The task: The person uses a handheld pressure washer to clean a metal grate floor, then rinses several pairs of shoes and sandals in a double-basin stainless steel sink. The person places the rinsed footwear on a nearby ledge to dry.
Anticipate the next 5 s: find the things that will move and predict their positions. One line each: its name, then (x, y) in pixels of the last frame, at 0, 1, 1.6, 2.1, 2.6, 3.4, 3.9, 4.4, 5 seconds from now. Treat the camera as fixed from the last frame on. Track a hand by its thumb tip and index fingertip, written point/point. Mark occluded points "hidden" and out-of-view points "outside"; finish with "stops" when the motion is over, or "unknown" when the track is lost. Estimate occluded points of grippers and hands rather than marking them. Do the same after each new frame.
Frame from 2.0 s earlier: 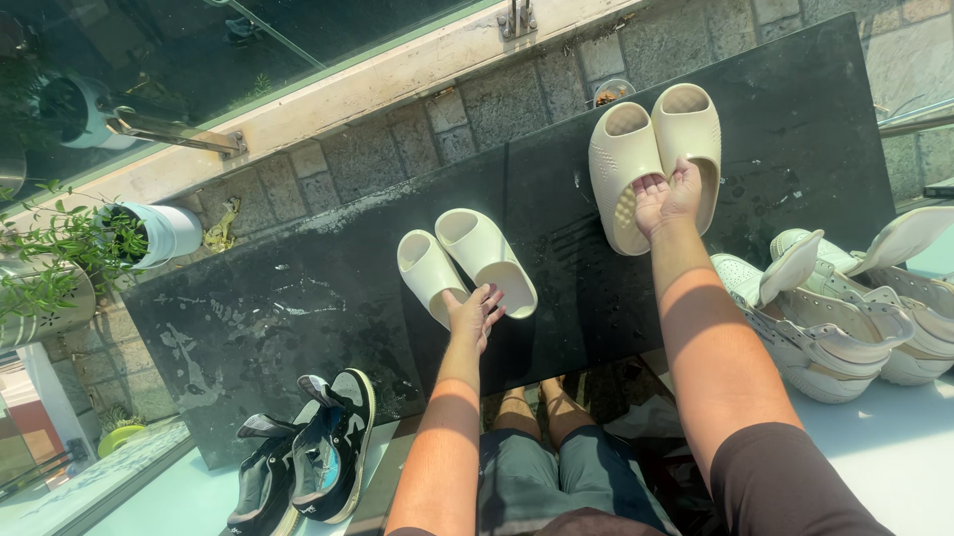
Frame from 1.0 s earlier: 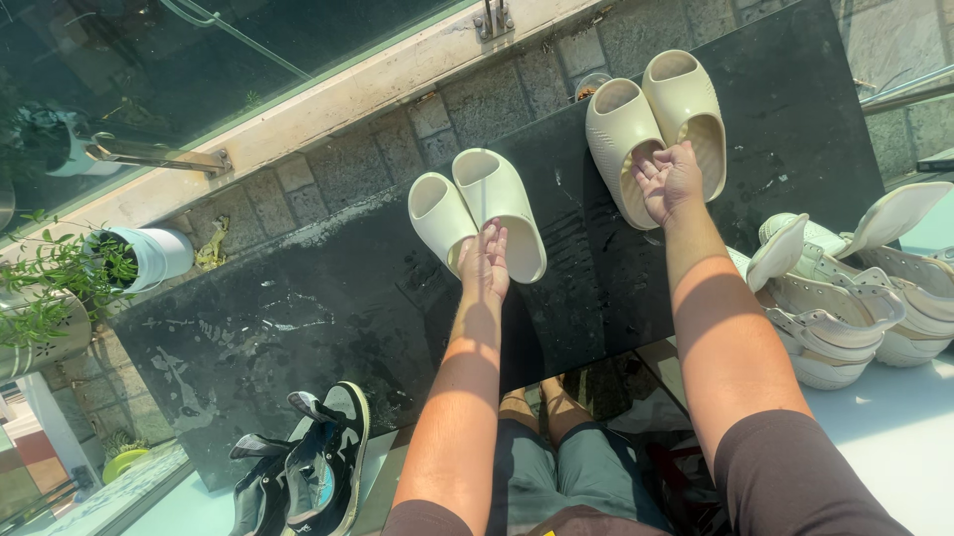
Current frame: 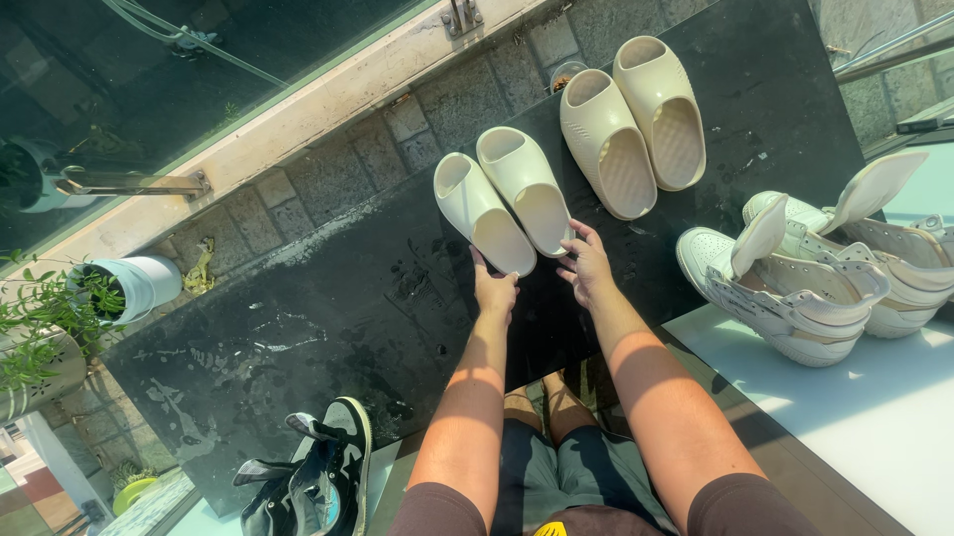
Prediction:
left hand: (515, 276)/(470, 248) (475, 401)/(468, 387) outside outside outside outside outside outside outside
right hand: (563, 243)/(570, 221) (548, 403)/(539, 379) outside outside outside outside outside outside outside

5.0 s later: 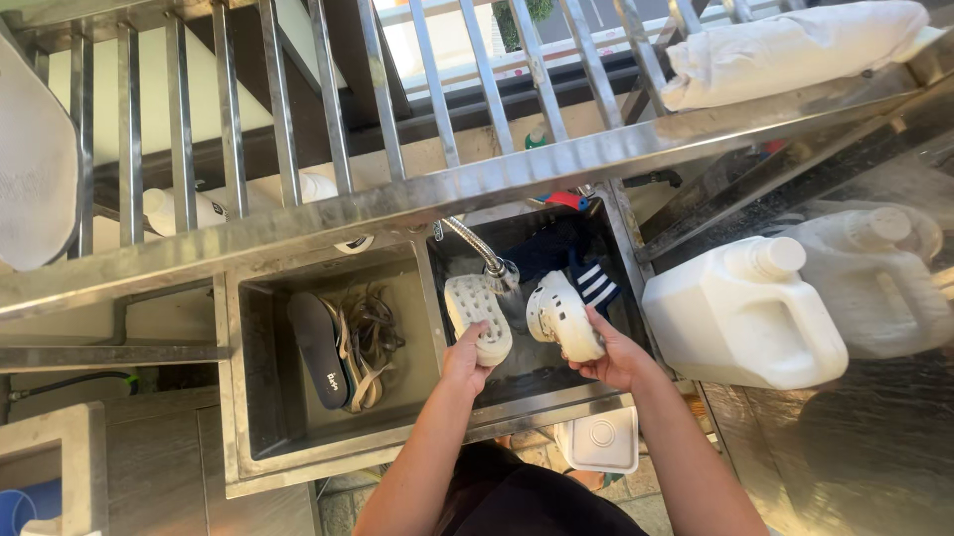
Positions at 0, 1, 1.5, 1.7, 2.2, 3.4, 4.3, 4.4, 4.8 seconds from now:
white clog with charms: (477, 317) (498, 377) (500, 374) (471, 372) (467, 402) (442, 407) (435, 406) (437, 400) (437, 412)
white clog with charms: (563, 316) (569, 402) (574, 394) (600, 351) (556, 332) (425, 351) (420, 349) (423, 342) (422, 353)
metal faucet handle: (430, 221) (430, 221) (430, 221) (430, 221) (430, 221) (430, 221) (431, 205) (431, 203) (432, 195)
left hand: (483, 324)/(485, 326) (507, 420)/(491, 413) (500, 408)/(492, 399) (474, 409)/(467, 392) (452, 445)/(450, 426) (410, 401)/(408, 390) (416, 399)/(409, 372) (422, 391)/(414, 362) (420, 403)/(408, 383)
right hand: (592, 306)/(564, 336) (603, 406)/(563, 381) (584, 421)/(579, 371) (602, 379)/(602, 351) (583, 346)/(545, 337) (493, 336)/(489, 330) (446, 256)/(446, 246) (442, 251)/(448, 253) (442, 207)/(434, 198)

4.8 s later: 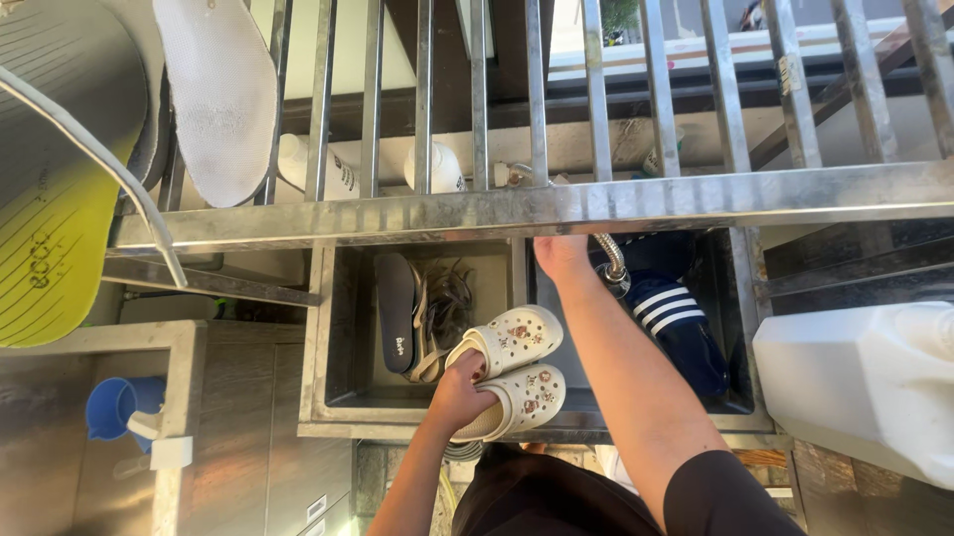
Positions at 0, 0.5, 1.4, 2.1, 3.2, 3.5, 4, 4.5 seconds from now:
white clog with charms: (511, 404) (516, 394) (520, 398) (530, 381) (529, 376) (529, 376) (531, 375) (553, 355)
white clog with charms: (507, 342) (511, 336) (499, 343) (509, 321) (509, 319) (509, 319) (510, 319) (523, 300)
navy slide with white stripes: (678, 328) (678, 328) (678, 328) (678, 328) (678, 328) (687, 289) (670, 289) (726, 274)
navy slide with white stripes: (653, 256) (653, 256) (653, 256) (602, 352) (626, 361) (626, 302) (621, 298) (680, 309)
left hand: (497, 391)/(488, 369) (499, 380)/(491, 360) (500, 389)/(488, 372) (509, 364)/(501, 347) (508, 363)/(501, 342) (508, 364)/(500, 346) (510, 365)/(500, 345) (524, 347)/(517, 329)
right hand: (556, 196)/(549, 185) (630, 328)/(621, 326) (627, 272)/(621, 265) (646, 349)/(622, 364) (630, 341)/(633, 335) (638, 308)/(657, 293) (633, 282)/(645, 285) (693, 301)/(698, 290)

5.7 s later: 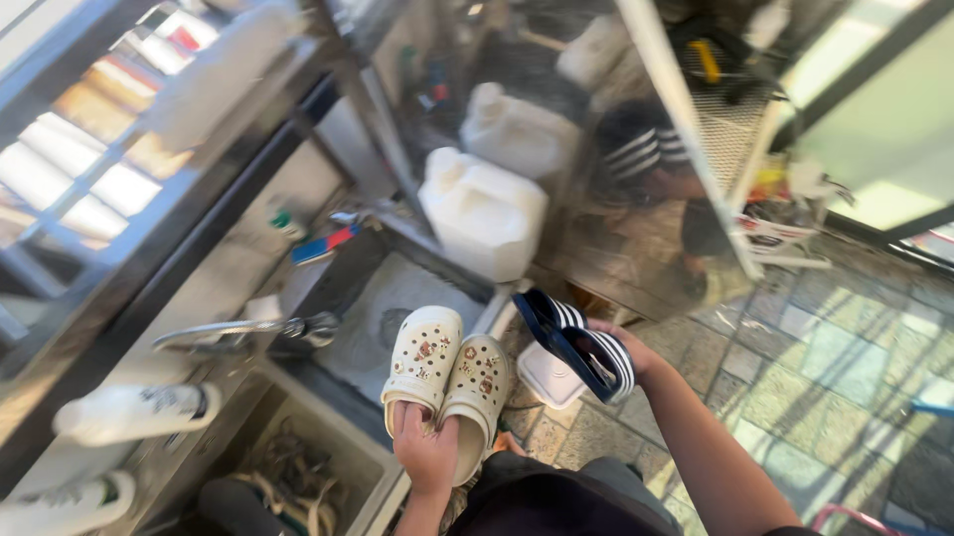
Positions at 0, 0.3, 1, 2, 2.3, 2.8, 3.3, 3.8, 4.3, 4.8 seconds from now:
white clog with charms: (474, 404) (676, 434) outside outside outside outside outside outside outside outside
white clog with charms: (420, 365) (628, 381) outside outside outside outside outside outside outside outside
navy slide with white stripes: (555, 323) (747, 380) outside outside outside outside outside outside outside outside
navy slide with white stripes: (593, 362) (770, 438) outside outside outside outside outside outside outside outside
left hand: (448, 411)/(431, 404) (625, 421)/(607, 408) outside/(953, 326) outside outside outside outside outside outside outside
right hand: (581, 339)/(568, 331) (772, 407)/(756, 391) outside outside outside outside outside outside outside outside

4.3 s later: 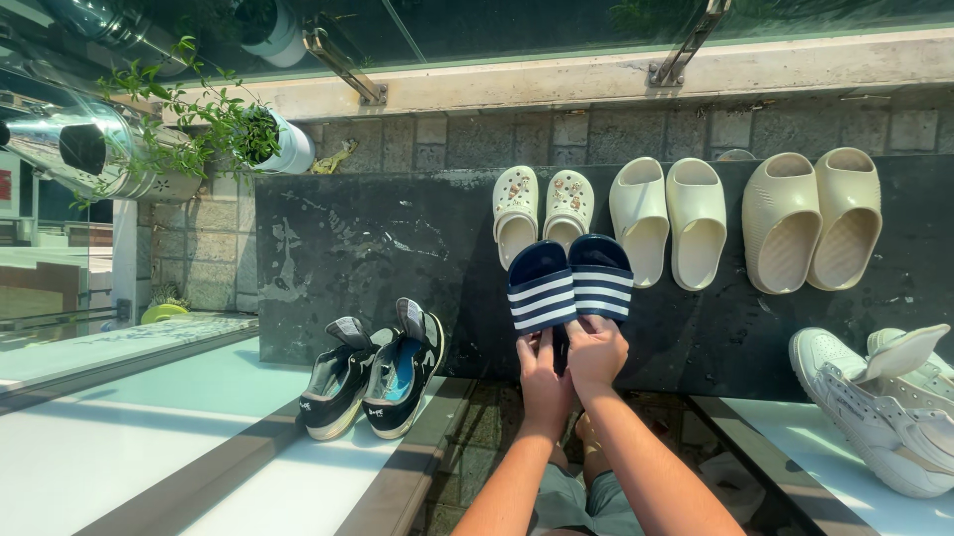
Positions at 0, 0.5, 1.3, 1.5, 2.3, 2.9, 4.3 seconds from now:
navy slide with white stripes: (601, 293) (575, 265) (454, 217) (453, 217) (459, 218) (453, 221) (463, 222)
navy slide with white stripes: (541, 301) (512, 268) (402, 215) (407, 217) (416, 217) (411, 208) (421, 217)
left hand: (570, 357)/(547, 325) (549, 287)/(534, 273) (437, 225)/(421, 223) (451, 234)/(427, 231) (446, 262)/(419, 262) (417, 205)/(435, 215) (451, 215)/(427, 219)
right hand: (569, 316)/(580, 313) (548, 299)/(548, 280) (587, 376)/(587, 353) (596, 363)/(595, 341) (607, 381)/(608, 361) (614, 396)/(614, 379) (628, 418)/(627, 401)

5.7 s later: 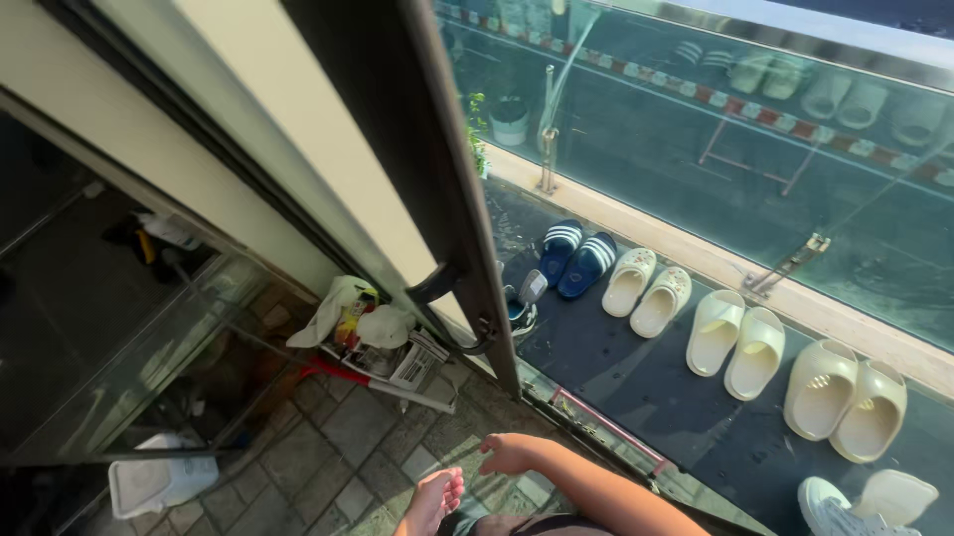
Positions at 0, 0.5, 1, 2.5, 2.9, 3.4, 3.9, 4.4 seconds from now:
left hand: (458, 465)/(465, 468) outside outside outside outside outside outside outside
right hand: (483, 475)/(484, 453) (336, 490)/(343, 477) (218, 453)/(228, 442) outside outside outside outside outside

